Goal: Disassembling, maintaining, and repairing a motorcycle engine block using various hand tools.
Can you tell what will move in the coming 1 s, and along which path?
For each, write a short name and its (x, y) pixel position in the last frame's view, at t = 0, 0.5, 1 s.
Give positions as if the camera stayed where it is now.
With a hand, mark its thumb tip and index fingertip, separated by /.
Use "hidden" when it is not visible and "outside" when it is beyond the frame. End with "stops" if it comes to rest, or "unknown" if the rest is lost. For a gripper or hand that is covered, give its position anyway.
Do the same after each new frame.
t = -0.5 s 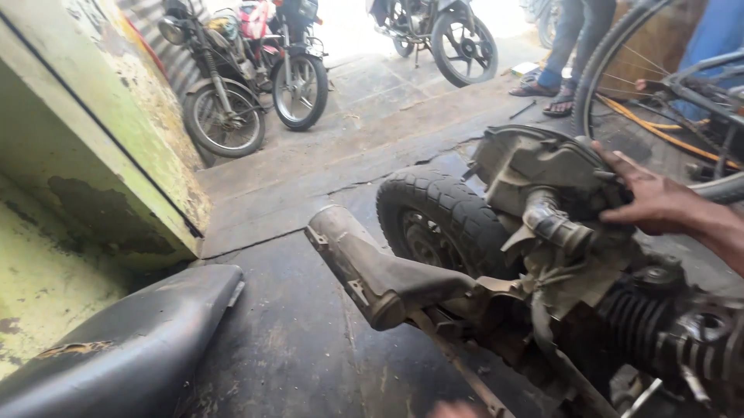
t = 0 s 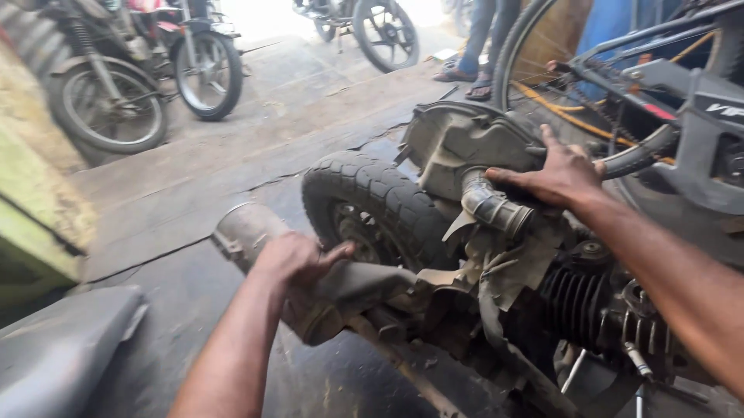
left hand: (353, 245)/(319, 247) (360, 303)/(320, 274) (357, 315)/(339, 259)
right hand: (492, 176)/(553, 125) (505, 172)/(551, 130) (507, 161)/(529, 151)

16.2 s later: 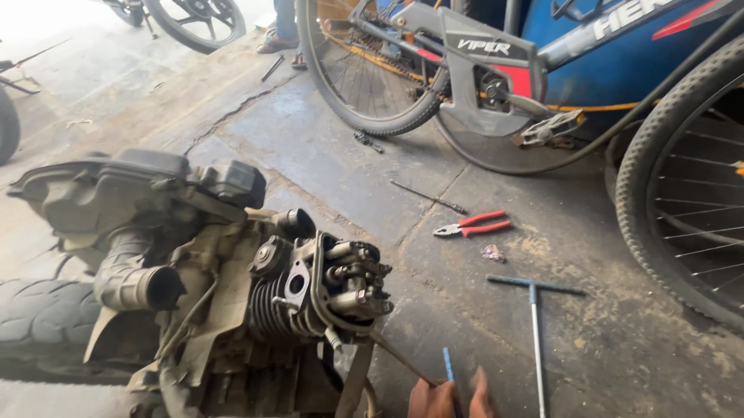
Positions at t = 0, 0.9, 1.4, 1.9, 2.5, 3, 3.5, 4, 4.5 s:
left hand: (451, 390)/(451, 398) outside/(452, 416) (421, 399)/(421, 389) (453, 374)/(436, 383) (472, 411)/(461, 381) outside/(461, 403) (439, 395)/(434, 397) (467, 404)/(453, 372) (470, 417)/(459, 397)
right hand: outside/(451, 393) outside/(449, 381) (438, 412)/(470, 390) (471, 407)/(477, 409) outside/(426, 379) outside/(450, 385) (451, 416)/outside unknown

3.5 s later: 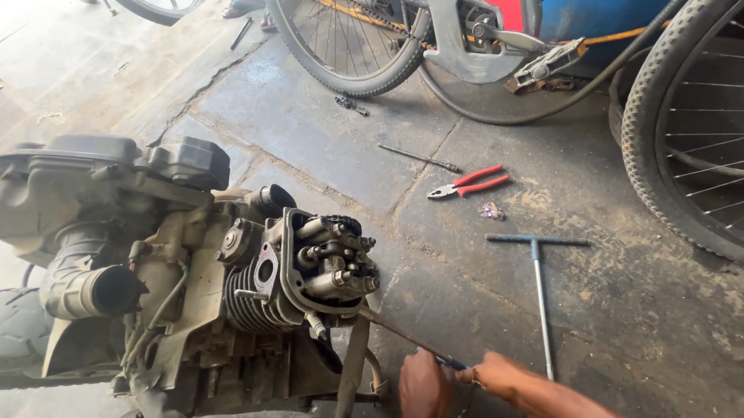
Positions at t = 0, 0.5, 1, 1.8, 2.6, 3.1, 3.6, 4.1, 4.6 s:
blue T-handle socket wrench with dark shaft: (418, 343) (419, 343) (419, 344) (424, 341) stops
left hand: (445, 366)/(441, 368) (474, 373)/(458, 343) (478, 386)/(465, 366) (490, 362)/(487, 361) (479, 362)/(452, 362) (470, 375)/(455, 359) (452, 385)/(454, 373) (483, 369)/(482, 379) (482, 377)/(473, 355)

